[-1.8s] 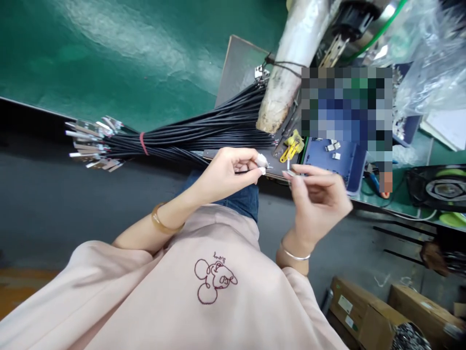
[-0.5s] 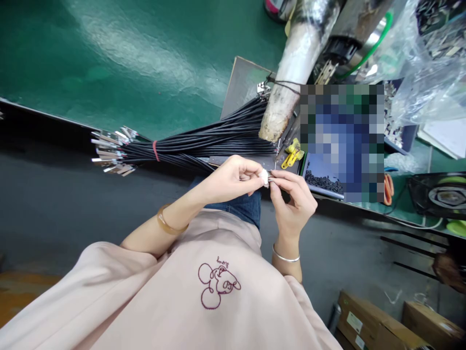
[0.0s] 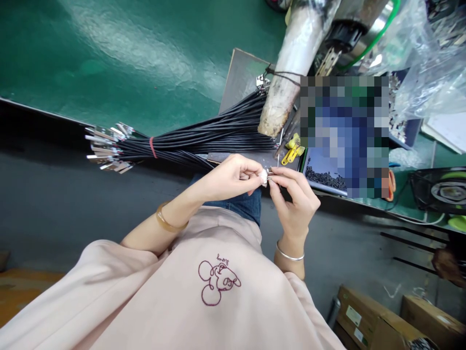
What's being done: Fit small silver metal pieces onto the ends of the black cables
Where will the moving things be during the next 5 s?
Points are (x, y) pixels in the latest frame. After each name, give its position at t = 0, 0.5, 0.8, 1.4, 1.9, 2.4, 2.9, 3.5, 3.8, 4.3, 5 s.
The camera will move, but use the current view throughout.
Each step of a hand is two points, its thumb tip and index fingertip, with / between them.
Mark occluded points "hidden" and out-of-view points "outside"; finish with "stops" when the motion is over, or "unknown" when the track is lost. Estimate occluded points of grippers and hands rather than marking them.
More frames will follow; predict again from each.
single black cable: (248, 175) (245, 169) (248, 167) (252, 161) (253, 159) (252, 164) (251, 160) (252, 161) (252, 160) (253, 162) (250, 168)
small silver metal piece: (269, 173) (269, 171) (270, 171) (275, 161) (276, 159) (277, 162) (277, 160) (276, 161) (276, 160) (277, 163) (274, 168)
left hand: (266, 182)/(259, 191) (269, 175)/(269, 177) (268, 171)/(265, 175) (272, 160)/(269, 167) (270, 158)/(268, 166) (268, 163)/(266, 173) (270, 162)/(273, 166) (268, 164)/(268, 173) (268, 163)/(267, 172) (270, 167)/(272, 171) (266, 169)/(268, 175)
right hand: (272, 182)/(267, 180) (293, 177)/(289, 175) (276, 182)/(279, 181) (277, 170)/(276, 173) (275, 168)/(274, 170) (278, 169)/(279, 171) (277, 164)/(277, 172) (277, 169)/(277, 176) (276, 164)/(277, 171) (278, 170)/(277, 176) (278, 172)/(279, 178)

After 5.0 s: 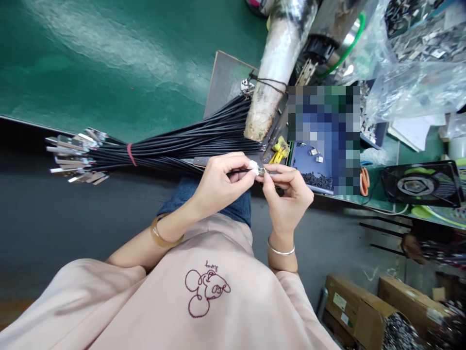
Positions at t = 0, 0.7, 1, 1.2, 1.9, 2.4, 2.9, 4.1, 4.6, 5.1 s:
single black cable: (237, 172) (240, 166) (240, 167) (240, 164) (238, 180) (239, 189) (232, 178) (237, 175) stops
small silver metal piece: (261, 171) (262, 166) (263, 165) (263, 163) (263, 176) (260, 179) (261, 184) (259, 172) stops
thin solder wire: hidden hidden hidden hidden hidden (269, 168) (318, 127) (284, 154) (284, 153) (285, 150)
left hand: (254, 173)/(256, 179) (254, 168)/(258, 173) (254, 168)/(258, 172) (254, 167)/(258, 169) (249, 180)/(250, 187) (248, 181)/(250, 191) (254, 183)/(250, 183) (254, 178)/(247, 179) stops
right hand: (265, 175)/(266, 181) (263, 173)/(262, 177) (263, 172)/(263, 176) (263, 172)/(263, 177) (276, 182)/(279, 177) (265, 180)/(264, 187) (304, 162)/(302, 163) (266, 174)/(265, 175) stops

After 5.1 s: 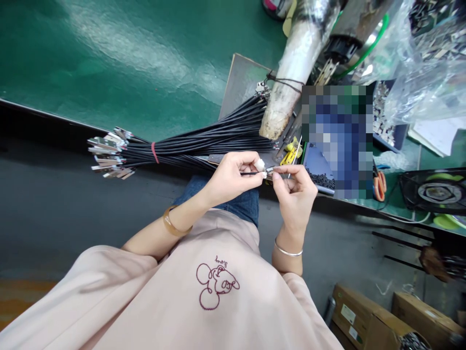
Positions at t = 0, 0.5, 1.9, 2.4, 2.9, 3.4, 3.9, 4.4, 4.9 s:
bundle of black cables with red band: (191, 147) (191, 147) (191, 147) (191, 147) (191, 145) (173, 104) (183, 116) (188, 123) (188, 123)
single black cable: (249, 174) (244, 174) (253, 164) (253, 169) hidden hidden hidden hidden hidden
small silver metal piece: (270, 171) (271, 176) (275, 162) (275, 166) hidden hidden hidden hidden hidden
thin solder wire: (299, 149) (284, 158) (288, 154) (288, 155) (327, 166) (300, 167) (336, 177) (345, 163) (351, 155)
left hand: (264, 177)/(258, 178) (266, 177)/(263, 184) (269, 162)/(268, 170) (270, 169)/(270, 177) (224, 138)/(209, 123) (232, 98)/(207, 101) (252, 143)/(250, 130) (249, 154)/(251, 138) (247, 155)/(251, 148)
right hand: (274, 174)/(273, 173) (281, 175)/(276, 173) (281, 165)/(284, 168) (283, 169)/(285, 171) (333, 181)/(337, 177) (308, 176)/(308, 179) (339, 186)/(334, 192) unknown

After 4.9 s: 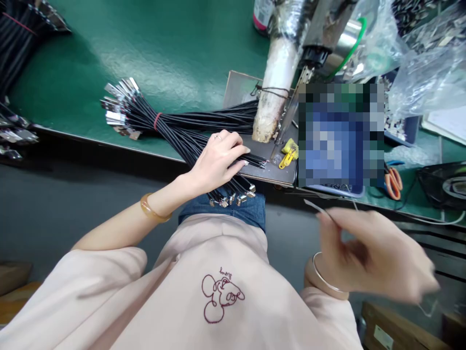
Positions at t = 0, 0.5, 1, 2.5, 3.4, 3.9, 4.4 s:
single black cable: hidden hidden (254, 172) (245, 165) (250, 164) (250, 161) (251, 159)
small silver metal piece: hidden hidden (329, 152) (267, 166) (271, 166) (271, 163) (272, 160)
thin solder wire: (351, 151) (357, 145) (343, 139) (317, 122) (304, 128) (307, 124) (307, 123)
left hand: (245, 159)/(249, 153) (253, 153)/(254, 154) (253, 168)/(257, 172) (261, 170)/(258, 177) (260, 171)/(257, 177) (263, 163)/(259, 173) (263, 160)/(259, 172)

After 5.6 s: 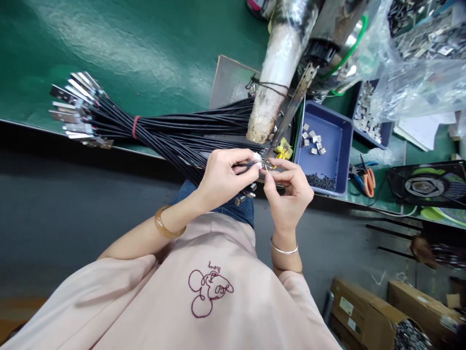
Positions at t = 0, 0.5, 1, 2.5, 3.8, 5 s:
single black cable: (244, 164) (243, 162) (240, 170) (241, 169) (237, 175) (239, 172)
small silver metal piece: (267, 164) (267, 164) (264, 171) (264, 168) (263, 176) (265, 172)
thin solder wire: (302, 126) (304, 125) (302, 129) (305, 124) hidden (321, 141)
left hand: (255, 167)/(259, 168) (257, 167)/(260, 167) (255, 170)/(255, 173) (254, 168)/(259, 167) (249, 178)/(249, 183) (254, 178)/(256, 178)
right hand: (267, 175)/(268, 179) (266, 175)/(265, 178) (265, 179)/(266, 181) (266, 174)/(266, 179) (284, 181)/(277, 185) (306, 158)/(307, 163)

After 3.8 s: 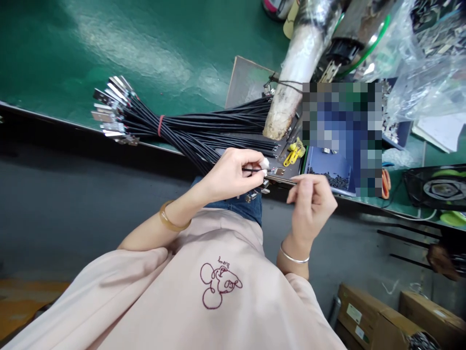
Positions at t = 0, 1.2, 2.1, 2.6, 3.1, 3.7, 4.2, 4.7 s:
single black cable: (252, 170) (254, 167) (253, 170) (254, 170) (256, 167) (257, 162) (258, 162) (257, 170)
thin solder wire: hidden (336, 139) (329, 126) (314, 156) (302, 161) hidden hidden hidden
left hand: (264, 174)/(263, 179) (269, 173)/(270, 173) (264, 172)/(261, 174) (270, 170)/(270, 173) (269, 166)/(267, 174) (271, 163)/(270, 170) (272, 163)/(270, 171) (269, 170)/(270, 177)
right hand: (299, 177)/(291, 180) (319, 156)/(320, 161) (280, 167)/(275, 174) (315, 174)/(319, 168) (295, 181)/(299, 179) (284, 167)/(286, 173) (283, 167)/(283, 170) (289, 175)/(288, 179)

